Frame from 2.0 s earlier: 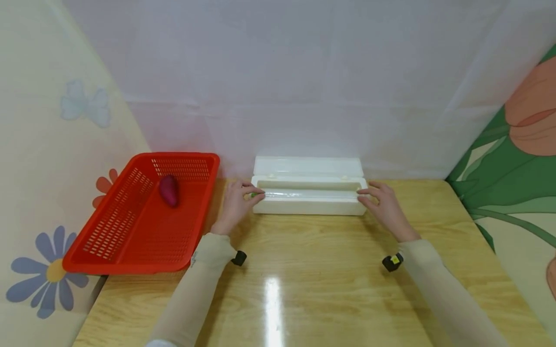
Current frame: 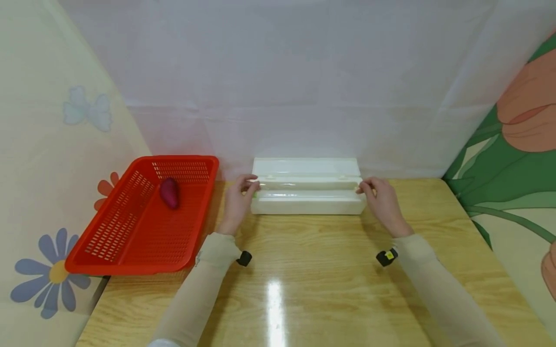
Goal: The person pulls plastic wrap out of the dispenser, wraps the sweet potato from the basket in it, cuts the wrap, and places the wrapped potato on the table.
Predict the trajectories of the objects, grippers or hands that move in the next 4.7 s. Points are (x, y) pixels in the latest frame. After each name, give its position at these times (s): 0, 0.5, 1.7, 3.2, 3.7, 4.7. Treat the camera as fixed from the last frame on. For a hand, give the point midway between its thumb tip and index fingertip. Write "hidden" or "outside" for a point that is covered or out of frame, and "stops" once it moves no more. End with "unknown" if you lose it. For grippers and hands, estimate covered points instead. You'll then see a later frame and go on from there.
clear plastic wrap sheet: (308, 191) (309, 189) (312, 193) (319, 219) (314, 252) (310, 259)
left hand: (249, 180) (244, 176) (233, 179) (216, 232) (236, 287) (251, 313)
right hand: (352, 185) (357, 183) (378, 186) (409, 238) (384, 298) (361, 313)

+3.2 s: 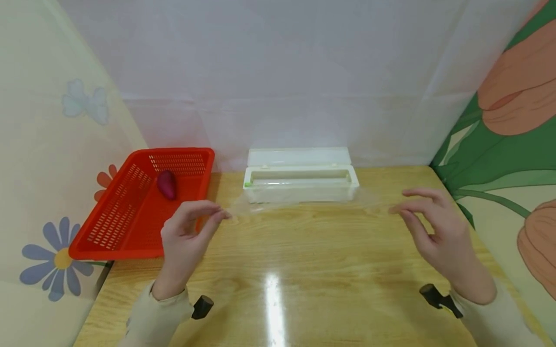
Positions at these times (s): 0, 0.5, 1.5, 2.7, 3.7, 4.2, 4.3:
clear plastic wrap sheet: (308, 200) (305, 234) (304, 244) stops
left hand: (212, 213) (233, 267) (247, 293) (248, 299) (229, 275) (195, 196) (189, 186)
right hand: (388, 213) (369, 271) (351, 290) (344, 277) stops

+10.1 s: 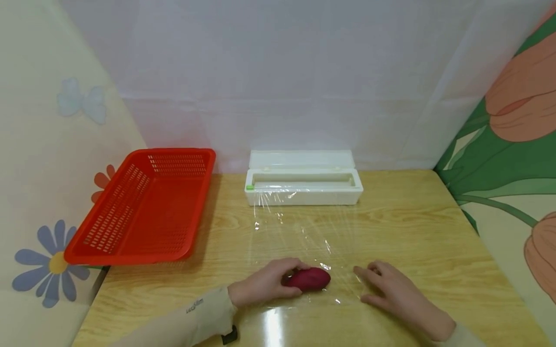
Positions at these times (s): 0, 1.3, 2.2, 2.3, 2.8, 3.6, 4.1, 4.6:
purple sweet potato: (308, 280) (308, 278) (308, 278) (308, 278) (308, 276) (308, 268) (303, 268) (304, 265)
clear plastic wrap sheet: (304, 245) (304, 244) (305, 240) (305, 240) (305, 237) (306, 233) stops
left hand: (298, 283) (296, 279) (300, 284) (302, 286) (301, 279) (299, 263) (298, 261) (283, 269)
right hand: (347, 284) (320, 300) (320, 290) (320, 287) (320, 280) (318, 264) (305, 274) (307, 270)

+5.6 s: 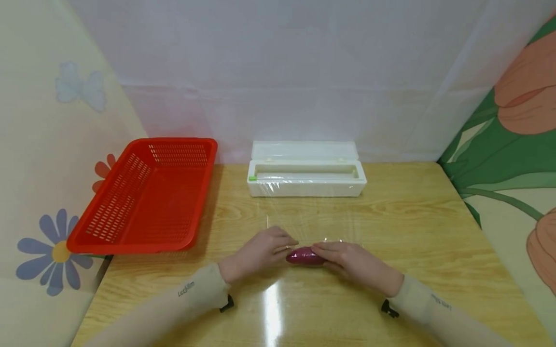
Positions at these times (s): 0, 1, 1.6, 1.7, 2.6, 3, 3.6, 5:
purple sweet potato: (307, 255) (306, 251) (306, 247) (307, 246) (307, 242) (306, 241) (308, 242) (308, 234)
clear plastic wrap sheet: (308, 222) (309, 217) (310, 213) (310, 213) (311, 211) (312, 211) (314, 212) (313, 205)
left hand: (286, 249) (289, 251) (287, 246) (286, 246) (284, 238) (283, 239) (283, 236) (294, 234)
right hand: (308, 257) (309, 250) (310, 246) (309, 245) (310, 243) (309, 241) (310, 243) (306, 234)

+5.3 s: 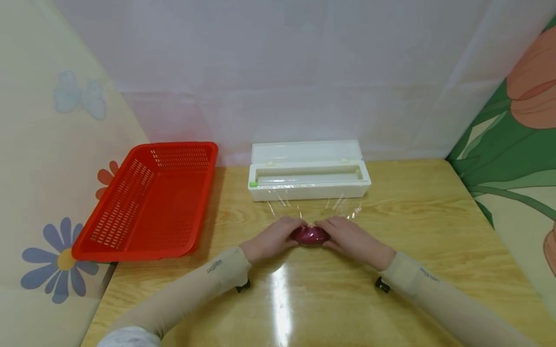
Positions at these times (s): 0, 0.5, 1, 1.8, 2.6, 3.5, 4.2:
purple sweet potato: (310, 235) (311, 231) (310, 224) stops
clear plastic wrap sheet: (310, 212) (311, 209) (309, 207) (306, 209) (286, 212) stops
small green cutter slider: (253, 184) (253, 184) (253, 184) (253, 184) (253, 184) hidden (298, 182)
left hand: (295, 236) (293, 233) (290, 227) (287, 223) (247, 185) stops
right hand: (309, 235) (309, 230) (311, 225) (313, 223) (287, 196) (240, 185) (289, 184)

